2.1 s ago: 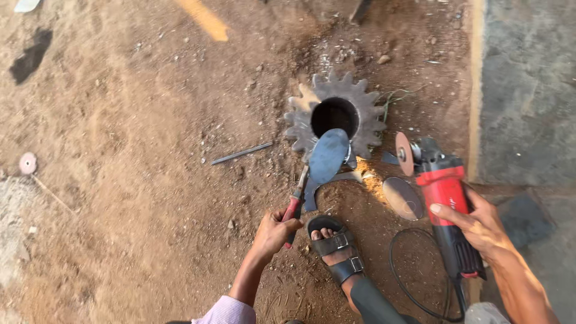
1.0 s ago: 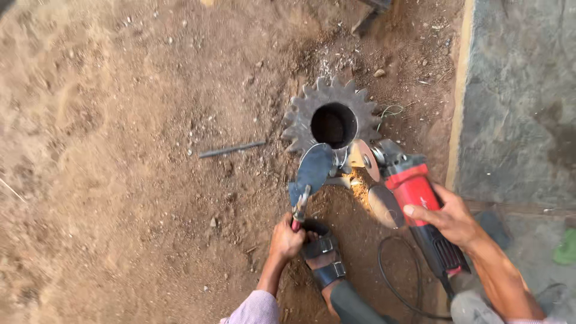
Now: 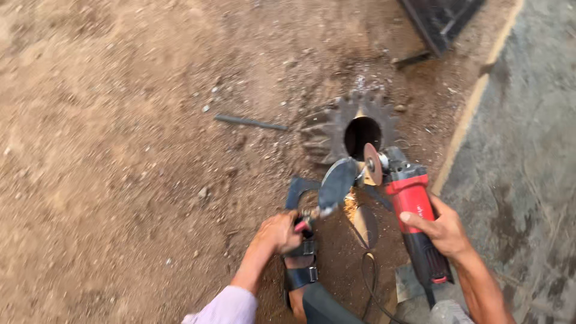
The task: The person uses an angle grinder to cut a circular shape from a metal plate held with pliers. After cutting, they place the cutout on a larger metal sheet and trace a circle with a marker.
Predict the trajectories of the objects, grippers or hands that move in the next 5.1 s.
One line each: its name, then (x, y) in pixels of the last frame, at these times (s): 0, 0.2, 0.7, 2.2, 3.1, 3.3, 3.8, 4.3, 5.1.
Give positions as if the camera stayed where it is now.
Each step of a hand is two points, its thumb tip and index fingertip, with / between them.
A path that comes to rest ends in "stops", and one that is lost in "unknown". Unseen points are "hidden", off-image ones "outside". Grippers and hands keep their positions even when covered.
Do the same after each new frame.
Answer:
red and black angle grinder: (413, 209) (410, 220) (405, 234) (409, 223) (381, 218) (379, 218) (370, 217) (364, 210) (357, 212)
red-handled pliers: (306, 222) (297, 224) (294, 220) (294, 194) (290, 159) (285, 160) (268, 154) (253, 157) (248, 156)
plain oval metal plate: (337, 184) (334, 191) (325, 186) (342, 177) (325, 164) (325, 163) (319, 159) (299, 161) (291, 157)
left hand: (298, 233)/(296, 221) (293, 238)/(288, 223) (292, 228)/(283, 229) (289, 201)/(278, 195) (292, 166)/(275, 150) (283, 165)/(265, 150) (269, 163)/(250, 148) (249, 163)/(234, 149) (245, 163)/(226, 151)
right hand: (406, 215)/(410, 198) (403, 224)/(406, 207) (397, 239)/(399, 220) (395, 234)/(417, 210) (362, 236)/(403, 201) (363, 237)/(406, 201) (356, 232)/(395, 201) (349, 226)/(387, 191) (344, 232)/(380, 196)

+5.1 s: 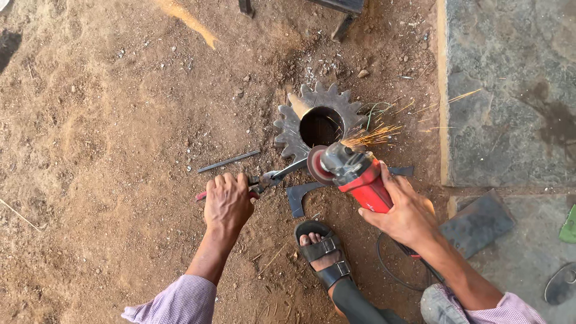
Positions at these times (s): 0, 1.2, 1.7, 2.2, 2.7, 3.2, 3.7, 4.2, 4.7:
red and black angle grinder: (370, 191) (376, 180) (388, 179) (381, 177) (383, 185) (378, 185) (371, 181) (363, 181) (378, 171)
red-handled pliers: (254, 184) (265, 174) (262, 175) (259, 175) (257, 176) (258, 176) (260, 173) (269, 170) (277, 169)
plain oval metal plate: (292, 167) (301, 159) (305, 156) (301, 157) (303, 156) (303, 156) (297, 157) (289, 160) (302, 159)
left hand: (254, 191)/(235, 189) (264, 182)/(246, 179) (263, 182)/(242, 179) (259, 182)/(239, 181) (256, 183)/(238, 181) (255, 184)/(238, 179) (260, 181)/(240, 177) (270, 178)/(251, 174) (278, 176)/(256, 173)
right hand: (365, 216)/(387, 165) (372, 203)/(392, 149) (376, 194)/(389, 163) (375, 201)/(393, 155) (375, 194)/(376, 181) (375, 194)/(372, 185) (365, 207)/(388, 153) (368, 209)/(361, 159) (380, 204)/(384, 146)

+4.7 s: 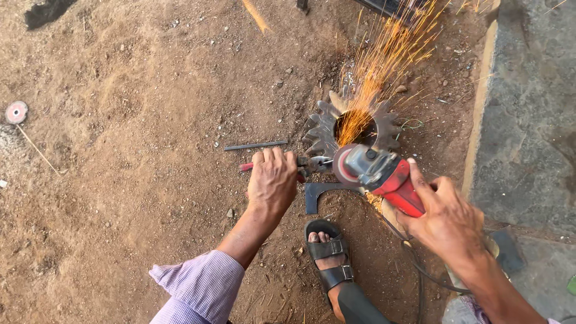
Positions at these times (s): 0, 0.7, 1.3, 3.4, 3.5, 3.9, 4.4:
red and black angle grinder: (400, 187) (418, 218) (472, 271) hidden hidden hidden outside
red-handled pliers: (300, 166) (276, 199) (350, 225) hidden hidden hidden (376, 213)
plain oval metal plate: (326, 161) (315, 170) (396, 194) hidden hidden hidden (387, 177)
left hand: (299, 173)/(279, 166) (274, 206)/(268, 216) (347, 233)/(339, 230) (305, 123)/(288, 116) (298, 115)/(282, 112) (289, 109)/(278, 110) (378, 212)/(369, 196)
right hand: (396, 220)/(412, 163) (409, 224)/(415, 212) (473, 270)/(465, 266) (369, 131)/(365, 130) unknown

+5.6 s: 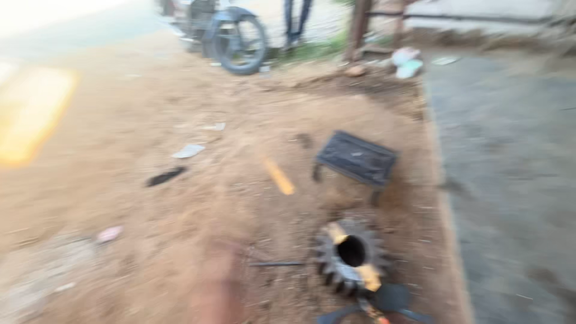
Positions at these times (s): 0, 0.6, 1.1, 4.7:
large rectangular metal sheet: hidden hidden (215, 310) (361, 280)

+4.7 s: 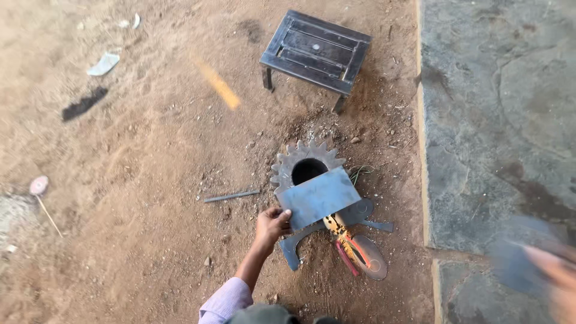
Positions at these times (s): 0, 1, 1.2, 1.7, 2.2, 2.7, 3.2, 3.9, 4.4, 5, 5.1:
large rectangular metal sheet: (319, 197) (336, 200) (335, 200) (326, 207) (317, 204) (322, 198) (320, 199) (306, 199) (306, 208) stops
oval metal template with hole: hidden (306, 211) (306, 209) (303, 208) (310, 200) (310, 204) (307, 204) (303, 195) (301, 199) stops
white chalk marker: hidden (314, 217) (317, 218) (362, 194) (330, 198) (322, 200) (320, 206) (327, 199) (331, 202) (317, 202) (318, 201)
left hand: (293, 204)/(294, 204) (296, 218)/(297, 216) (303, 224)/(303, 221) (296, 228)/(281, 202) (290, 213)/(287, 196) (287, 206)/(288, 200) (286, 200)/(286, 194) (287, 197)/(281, 196) (289, 195)/(287, 195) (290, 197)/(284, 190) (291, 197)/(285, 189)
right hand: (507, 255)/(527, 245) (315, 239)/(310, 214) (308, 240)/(311, 210) (354, 202)/(357, 201) (337, 216)/(332, 205) (316, 223)/(319, 205) (309, 219)/(311, 206) (307, 201)/(321, 186) (312, 199)/(325, 185) (302, 203)/(309, 185) (304, 203)/(311, 187)

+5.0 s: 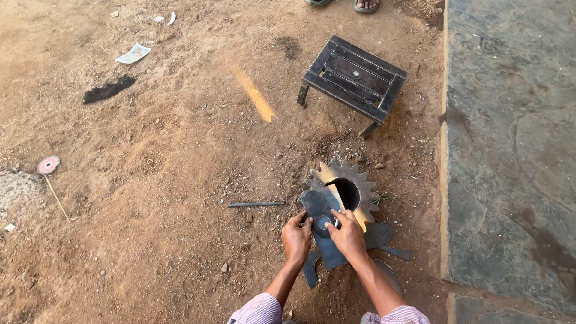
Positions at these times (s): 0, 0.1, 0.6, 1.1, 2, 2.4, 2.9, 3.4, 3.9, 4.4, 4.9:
left hand: (312, 213)/(304, 205) (312, 213)/(306, 204) (312, 215)/(305, 207) (312, 215)/(309, 209) (318, 202)/(312, 188) (316, 206)/(313, 188) (317, 206)/(311, 188) (317, 204)/(311, 186) (319, 202)/(315, 185) (316, 199)/(304, 185) (309, 221)/(308, 218)

